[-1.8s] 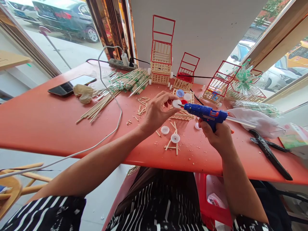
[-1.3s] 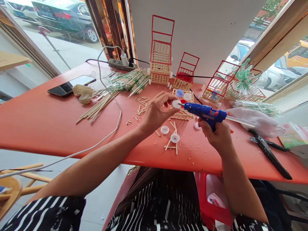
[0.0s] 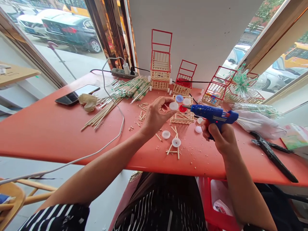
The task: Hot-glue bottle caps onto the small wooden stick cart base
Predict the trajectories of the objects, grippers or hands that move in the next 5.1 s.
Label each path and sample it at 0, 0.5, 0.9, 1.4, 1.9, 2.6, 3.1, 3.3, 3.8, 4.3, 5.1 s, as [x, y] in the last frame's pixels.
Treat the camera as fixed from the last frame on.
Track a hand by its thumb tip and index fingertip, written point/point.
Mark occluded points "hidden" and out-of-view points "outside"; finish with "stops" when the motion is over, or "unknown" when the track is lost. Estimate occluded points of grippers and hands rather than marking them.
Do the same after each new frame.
blue hot glue gun: [215, 116] [250, 102] [248, 102] [252, 102] [251, 103] [242, 105] [239, 103] [234, 103] [234, 103] [233, 102] [211, 120]
white bottle cap: [174, 106] [168, 99] [173, 103] [186, 126] [189, 130] [193, 136] stops
white bottle cap: [166, 135] [166, 135] [166, 135] [166, 135] [166, 135] [166, 135] [166, 135] [166, 135] [166, 135] [166, 135] [171, 119]
left hand: [176, 109]/[175, 103] [171, 104]/[169, 97] [177, 108]/[174, 102] [188, 130]/[187, 125] [189, 133]/[192, 130] [192, 137]/[190, 137] [182, 119]/[183, 122] [171, 117]/[168, 116] [161, 106]/[152, 116] [165, 138]/[168, 134] [173, 123]/[172, 117]
right hand: [209, 122]/[202, 126] [252, 105]/[235, 113] [256, 104]/[234, 114] [260, 104]/[237, 113] [263, 105]/[236, 113] [246, 107]/[230, 111] [242, 107]/[227, 112] [236, 108]/[224, 112] [235, 107]/[224, 111] [233, 107]/[223, 111] [204, 124]/[200, 129]

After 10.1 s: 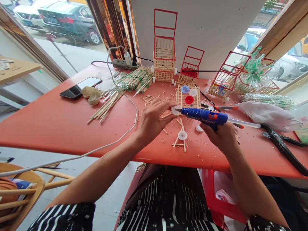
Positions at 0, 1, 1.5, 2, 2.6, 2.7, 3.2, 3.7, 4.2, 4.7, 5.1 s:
right hand: [199, 122]/[205, 128] [198, 122]/[203, 125] [199, 122]/[211, 131] [199, 122]/[210, 131] [199, 122]/[207, 129] [199, 122]/[207, 129] [199, 122]/[204, 126] [198, 122]/[208, 130] [200, 121]/[210, 130] [199, 123]/[206, 128] [199, 123]/[204, 126]

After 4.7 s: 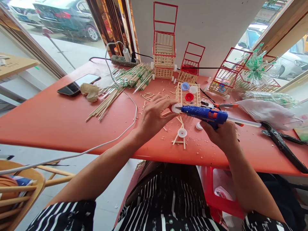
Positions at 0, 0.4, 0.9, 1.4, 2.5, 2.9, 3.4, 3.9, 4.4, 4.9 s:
right hand: [199, 120]/[206, 126] [199, 120]/[204, 124] [200, 119]/[207, 127] [200, 119]/[210, 128] [200, 120]/[206, 126] [199, 121]/[198, 123] [199, 120]/[202, 123] [199, 120]/[203, 125] stops

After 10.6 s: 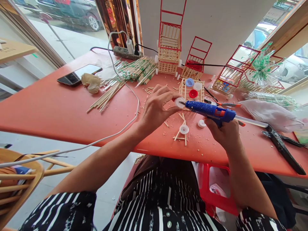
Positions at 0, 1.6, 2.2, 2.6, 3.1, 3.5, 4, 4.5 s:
blue hot glue gun: [212, 112] [271, 102] [231, 111] [233, 109] stops
white bottle cap: [180, 103] [164, 83] [165, 84] [162, 68] [138, 63] [140, 66] [163, 87] [173, 101]
thin wooden stick: hidden hidden hidden hidden hidden [153, 98] [182, 108] [220, 92]
left hand: [186, 106]/[182, 98] [168, 87]/[164, 78] [167, 89]/[165, 80] [163, 74]/[162, 64] [142, 67]/[138, 59] [143, 72]/[140, 63] [166, 93]/[164, 87] [178, 105]/[174, 99]
right hand: [204, 118]/[206, 120] [254, 112]/[257, 98] [232, 117]/[233, 105] [219, 99]/[213, 91] [158, 101]/[157, 103] [157, 92]/[158, 94] [181, 103]/[183, 107] [210, 93]/[208, 96]

